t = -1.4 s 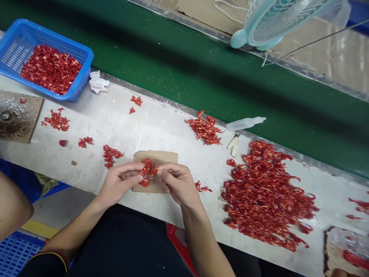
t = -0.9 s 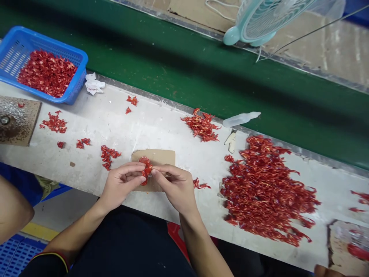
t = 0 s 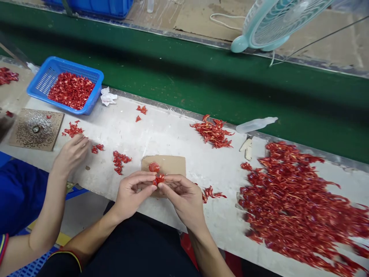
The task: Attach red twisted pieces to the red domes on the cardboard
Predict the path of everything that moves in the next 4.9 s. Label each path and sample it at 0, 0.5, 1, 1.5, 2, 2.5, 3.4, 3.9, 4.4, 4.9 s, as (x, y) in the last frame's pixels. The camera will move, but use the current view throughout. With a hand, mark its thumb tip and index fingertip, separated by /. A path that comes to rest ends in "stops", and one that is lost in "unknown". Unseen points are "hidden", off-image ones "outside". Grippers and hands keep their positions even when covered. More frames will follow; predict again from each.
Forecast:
red plastic figure body: (157, 182) (201, 194) (278, 251) hidden hidden hidden hidden hidden hidden hidden
small red twisted piece: (161, 178) (207, 193) (287, 257) hidden hidden hidden hidden hidden hidden hidden
red plastic figure body: hidden hidden (114, 149) (111, 151) (156, 184) (153, 179) (151, 176) (141, 171) (148, 173) (153, 176)
small red twisted piece: hidden hidden hidden hidden (205, 195) (211, 201) (179, 183) (160, 167) (160, 172) (157, 174)
left hand: (156, 187)/(157, 178) (115, 161)/(122, 153) (114, 155)/(114, 146) (115, 156)/(109, 145) (154, 188)/(157, 177) (151, 180)/(150, 175) (148, 179)/(150, 168) (140, 175)/(140, 167) (147, 177)/(147, 168) (152, 180)/(152, 171)
right hand: (160, 184)/(162, 180) (201, 196)/(209, 197) (274, 248)/(290, 259) (282, 247)/(297, 260) (213, 200)/(206, 194) (218, 202)/(217, 206) (180, 182)/(178, 185) (159, 167)/(160, 170) (162, 169)/(162, 174) (160, 174)/(157, 176)

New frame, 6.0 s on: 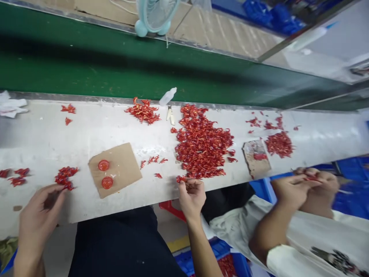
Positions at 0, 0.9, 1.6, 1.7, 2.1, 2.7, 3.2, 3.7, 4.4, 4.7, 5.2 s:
red plastic figure body: (68, 185) (88, 188) (97, 187) (97, 186) (98, 186) (90, 189) (84, 189) (90, 184) (93, 184) (97, 188) (132, 179)
small red twisted piece: (164, 161) (164, 161) (163, 161) (162, 161) (158, 160) (120, 167) (105, 168) (105, 172) (100, 179) (104, 182) (137, 174)
left hand: (66, 190)/(64, 187) (89, 191)/(86, 184) (98, 190)/(97, 185) (97, 189)/(96, 182) (96, 190)/(97, 180) (89, 193)/(90, 184) (83, 195)/(83, 186) (88, 191)/(88, 181) (94, 190)/(92, 179) (99, 195)/(95, 186) (63, 187)/(62, 179)
right hand: (182, 181)/(189, 183) (171, 169)/(171, 170) (166, 165)/(164, 166) (166, 165)/(165, 165) (161, 162)/(160, 162) (118, 166)/(123, 169) (101, 167)/(107, 170) (101, 170)/(108, 174) (98, 183)/(98, 181) (102, 189)/(102, 184) (135, 179)/(143, 178)

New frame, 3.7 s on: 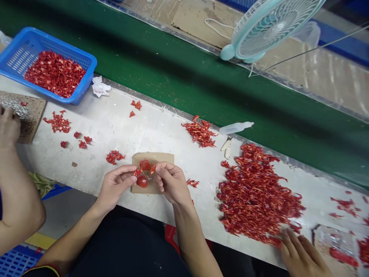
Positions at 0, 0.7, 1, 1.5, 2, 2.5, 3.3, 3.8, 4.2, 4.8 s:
red plastic figure body: (138, 172) (146, 175) (150, 181) (176, 188) (263, 246) hidden hidden hidden hidden hidden
small red twisted piece: (153, 168) (150, 173) (155, 177) (180, 186) (269, 251) hidden hidden hidden hidden hidden
red plastic figure body: hidden hidden hidden (114, 158) (110, 159) (129, 170) (145, 176) (130, 173) (132, 173) (143, 175)
small red twisted piece: (191, 199) (191, 199) (191, 199) (191, 199) (191, 199) (191, 199) (189, 191) (153, 166) (150, 163) (151, 173)
left hand: (136, 177)/(136, 168) (145, 180)/(144, 169) (149, 187)/(149, 178) (113, 163)/(113, 155) (112, 162)/(108, 152) (130, 173)/(127, 167) (142, 180)/(143, 172) (129, 177)/(129, 168) (130, 178)/(131, 169) (141, 179)/(141, 169)
right hand: (155, 165)/(156, 172) (153, 176)/(151, 174) (154, 183)/(157, 179) (180, 190)/(188, 194) (260, 243)/(270, 257) (252, 241)/(264, 248) (190, 193)/(189, 195) (158, 167)/(156, 172) (151, 165)/(151, 168) (154, 173)/(155, 177)

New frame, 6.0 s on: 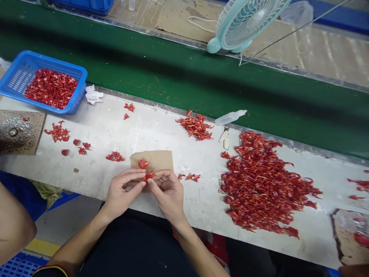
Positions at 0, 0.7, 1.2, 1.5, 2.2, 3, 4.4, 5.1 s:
red plastic figure body: (146, 178) (293, 246) (262, 229) hidden hidden hidden hidden hidden
small red twisted piece: (151, 175) (297, 252) (262, 231) hidden hidden hidden hidden hidden
red plastic figure body: hidden hidden (117, 156) (124, 162) (138, 174) (122, 187) (143, 176) (180, 188)
small red twisted piece: hidden hidden hidden hidden (191, 178) (148, 167) (147, 174) (185, 186)
right hand: (149, 178)/(154, 177) (287, 242)/(312, 262) (268, 232)/(276, 236) (259, 208)/(256, 208) (192, 180)/(187, 179) (146, 166)/(147, 167) (151, 175)/(146, 172) (183, 188)/(188, 187)

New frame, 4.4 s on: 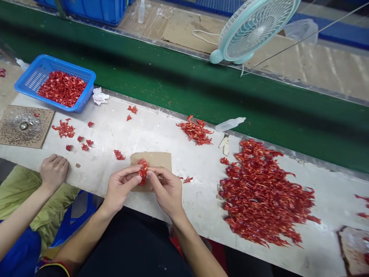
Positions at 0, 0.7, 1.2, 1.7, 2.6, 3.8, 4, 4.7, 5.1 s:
red plastic figure body: (142, 173) (176, 187) (308, 260) (263, 239) hidden hidden hidden hidden hidden
small red twisted piece: (146, 171) (182, 185) (321, 268) (269, 243) hidden hidden hidden hidden hidden
red plastic figure body: hidden hidden hidden hidden (128, 166) (126, 169) (131, 169) (138, 173) (146, 176)
small red twisted piece: hidden hidden (185, 175) (185, 175) (186, 175) (146, 164) (146, 168) (144, 171) (151, 172)
left hand: (141, 177)/(140, 168) (131, 167)/(132, 159) unknown
right hand: (149, 172)/(145, 169) (179, 187)/(184, 186) (305, 256)/(328, 274) (271, 242)/(274, 243) (186, 176)/(188, 179) (145, 163)/(147, 167) (145, 164)/(147, 170) (144, 171)/(142, 170) (149, 175)/(152, 174)

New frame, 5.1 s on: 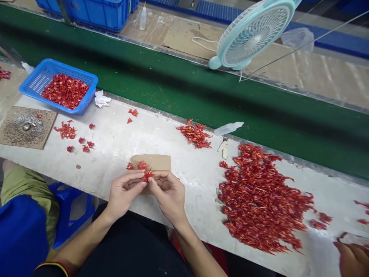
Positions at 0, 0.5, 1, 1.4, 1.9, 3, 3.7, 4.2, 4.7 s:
red plastic figure body: (146, 178) (204, 191) (281, 260) (264, 247) hidden hidden hidden hidden hidden
small red twisted piece: (150, 174) (208, 189) (285, 266) (266, 251) hidden hidden hidden hidden hidden
red plastic figure body: (130, 166) (130, 167) (121, 158) (126, 164) (127, 167) (126, 169) (135, 172) (139, 176) (143, 177)
small red twisted piece: (179, 179) (179, 179) (179, 179) (179, 179) (179, 179) (146, 165) (145, 170) (142, 176) (146, 174)
left hand: (145, 184)/(145, 175) (132, 171)/(137, 162) (127, 161)/(124, 152) (132, 168)/(130, 160) (134, 171)/(133, 163) (126, 172)/(125, 167) (132, 174)/(133, 168) (138, 180)/(138, 173) (141, 180)/(141, 171)
right hand: (149, 177)/(152, 176) (210, 192)/(225, 198) (284, 260)/outside (264, 247)/(282, 261) (256, 224)/(257, 226) (144, 164)/(147, 169) (145, 167)/(146, 173) (141, 172)/(141, 175) (146, 177)/(148, 175)

